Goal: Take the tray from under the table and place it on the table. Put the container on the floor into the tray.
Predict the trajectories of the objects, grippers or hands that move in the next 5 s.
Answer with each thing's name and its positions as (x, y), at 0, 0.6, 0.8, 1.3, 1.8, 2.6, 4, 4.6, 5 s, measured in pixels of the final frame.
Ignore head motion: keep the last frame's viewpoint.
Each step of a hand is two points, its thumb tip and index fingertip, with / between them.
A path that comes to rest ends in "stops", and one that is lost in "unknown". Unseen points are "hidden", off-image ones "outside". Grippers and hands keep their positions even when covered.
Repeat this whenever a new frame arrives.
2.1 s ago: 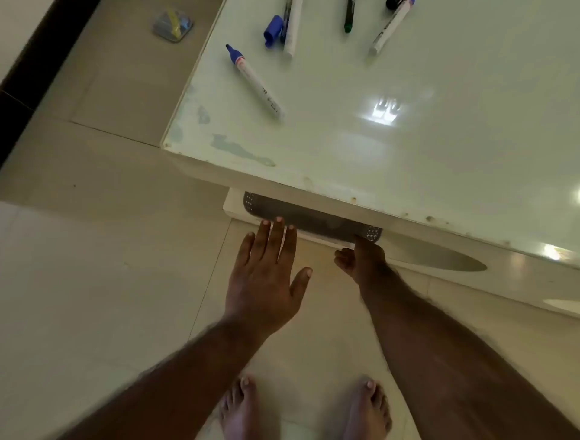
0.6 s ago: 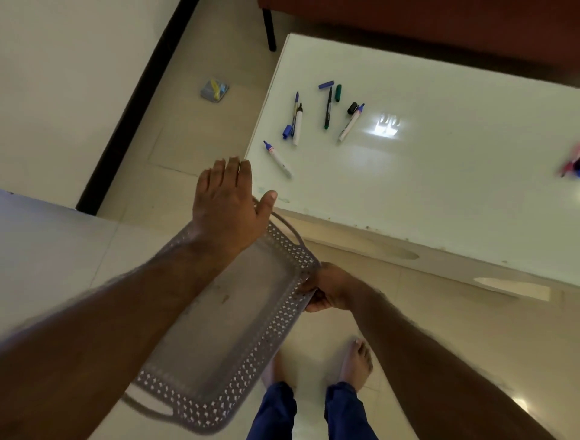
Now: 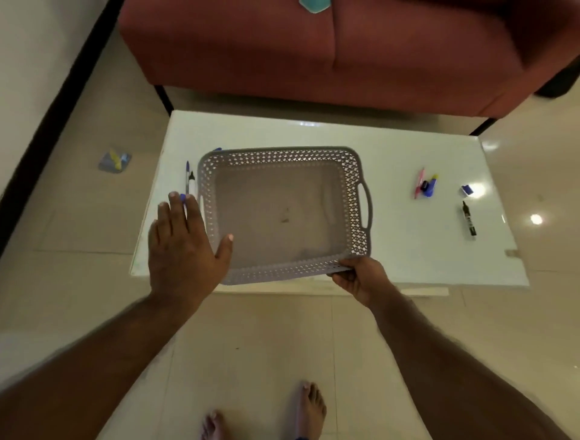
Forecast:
gray perforated plastic tray: (284, 215) (336, 208) (332, 204) (327, 202) (327, 187) (334, 183) stops
left hand: (226, 236)/(184, 201) (292, 239)/(278, 235) (293, 236)/(280, 235) (285, 234)/(275, 226) (291, 214)/(277, 203) (297, 212)/(272, 201) unknown
right hand: (340, 266)/(338, 263) (390, 252)/(385, 251) (388, 244)/(384, 243) (377, 233)/(378, 238) (374, 220)/(372, 226) (376, 212)/(373, 222) unknown

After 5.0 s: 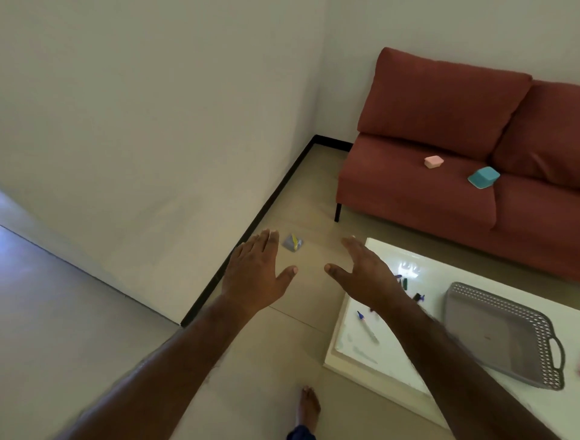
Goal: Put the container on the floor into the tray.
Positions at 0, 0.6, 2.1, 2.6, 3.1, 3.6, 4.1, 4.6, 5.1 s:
clear container with blue-gray lid: (293, 242) (293, 242) (293, 242) (293, 242) (293, 242) (296, 235) (320, 203) (365, 173) (419, 179)
left hand: (295, 264)/(274, 227) (279, 198)/(265, 178) (292, 181)/(287, 174) (291, 227)/(286, 225) (290, 239)/(285, 239) (293, 229)/(289, 231) (316, 196)/(313, 198) (361, 163)/(355, 165) (413, 169)/(416, 168)
right hand: (327, 265)/(342, 237) (306, 202)/(320, 187) (306, 189)/(317, 189) (299, 231)/(306, 233) (295, 237)/(302, 243) (299, 232)/(303, 235) (325, 200)/(329, 201) (372, 168)/(377, 171) (428, 175)/(435, 181)

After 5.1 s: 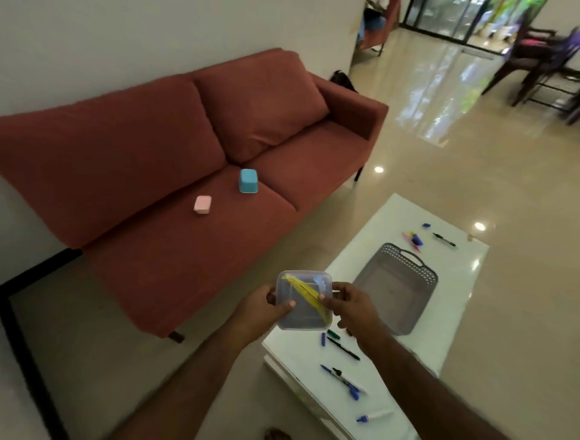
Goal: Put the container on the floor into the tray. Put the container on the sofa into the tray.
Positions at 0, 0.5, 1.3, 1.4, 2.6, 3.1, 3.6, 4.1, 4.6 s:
clear container with blue-gray lid: (304, 299) (370, 298) (409, 269) (402, 269) (371, 292) (369, 292) (369, 292) (365, 284) (365, 284)
left hand: (294, 302)/(287, 293) (354, 309)/(349, 285) (391, 272)/(394, 270) (387, 271)/(383, 271) (369, 294)/(357, 281) (368, 299)/(358, 289) (367, 298)/(358, 286) (356, 272)/(347, 254) (296, 236)/(278, 217)
right hand: (320, 297)/(325, 290) (404, 313)/(392, 295) (416, 283)/(419, 278) (410, 282)/(414, 279) (376, 304)/(379, 303) (377, 305)/(377, 301) (374, 304)/(383, 302) (372, 277)/(378, 274) (330, 230)/(338, 224)

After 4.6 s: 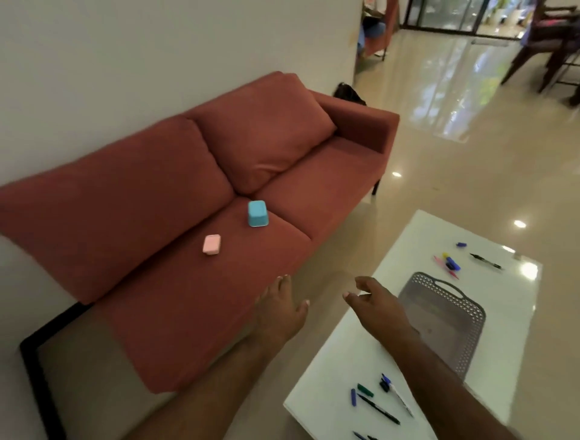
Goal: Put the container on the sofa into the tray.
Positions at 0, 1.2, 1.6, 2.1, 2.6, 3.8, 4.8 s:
small pink container: (212, 244) (212, 244) (212, 244) (211, 243) (213, 249) (309, 254) (428, 298)
left hand: (305, 298)/(284, 272) (179, 243)/(162, 228) (192, 241)/(179, 231) (205, 249)/(203, 245) (207, 251)/(205, 251) (296, 246)/(302, 241) (413, 295)/(414, 293)
right hand: (345, 291)/(354, 279) (192, 238)/(202, 221) (202, 237)/(210, 225) (213, 246)/(214, 243) (214, 248)/(216, 248) (314, 247)/(317, 251) (433, 303)/(434, 305)

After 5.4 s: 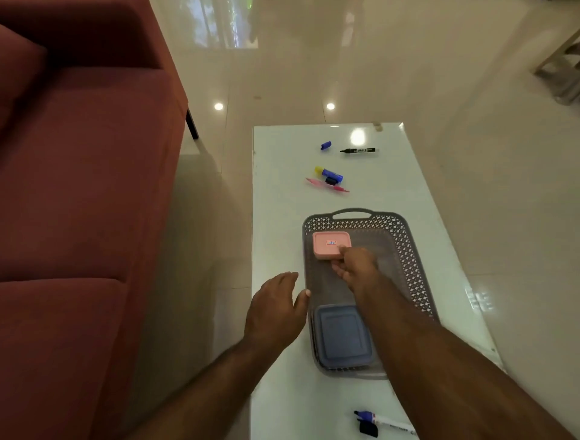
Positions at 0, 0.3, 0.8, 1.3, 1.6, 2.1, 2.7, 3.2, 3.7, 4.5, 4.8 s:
teal container with white lid: outside outside outside outside outside outside outside outside (140, 234) (366, 257) (356, 268)
left hand: (306, 287)/(296, 268) (300, 287)/(290, 268) (294, 291)/(282, 270) (207, 297)/(192, 282) (15, 352)/outside outside outside outside (124, 280)/(94, 236) (339, 323)/(321, 287) (318, 342)/(299, 313)
right hand: (337, 249)/(338, 248) (332, 242)/(334, 243) (337, 240)/(339, 252) (223, 280)/(228, 264) (76, 328)/(93, 278) outside outside outside (163, 264)/(156, 224) (385, 258)/(383, 249) (369, 258)/(374, 255)

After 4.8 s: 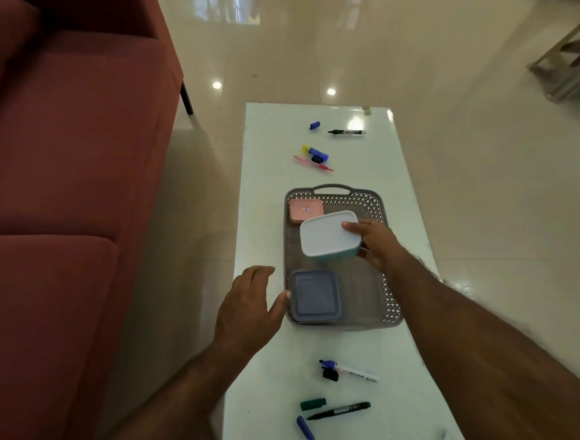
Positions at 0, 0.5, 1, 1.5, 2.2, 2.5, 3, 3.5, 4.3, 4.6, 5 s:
teal container with white lid: (330, 236) (313, 242) stops
left hand: (286, 291)/(272, 269) (279, 291)/(264, 271) (283, 289)/(267, 268) (310, 245)/(280, 206) unknown
right hand: (341, 227)/(346, 225) (330, 236)/(331, 237) (333, 236)/(341, 241) (353, 249)/(368, 226) unknown

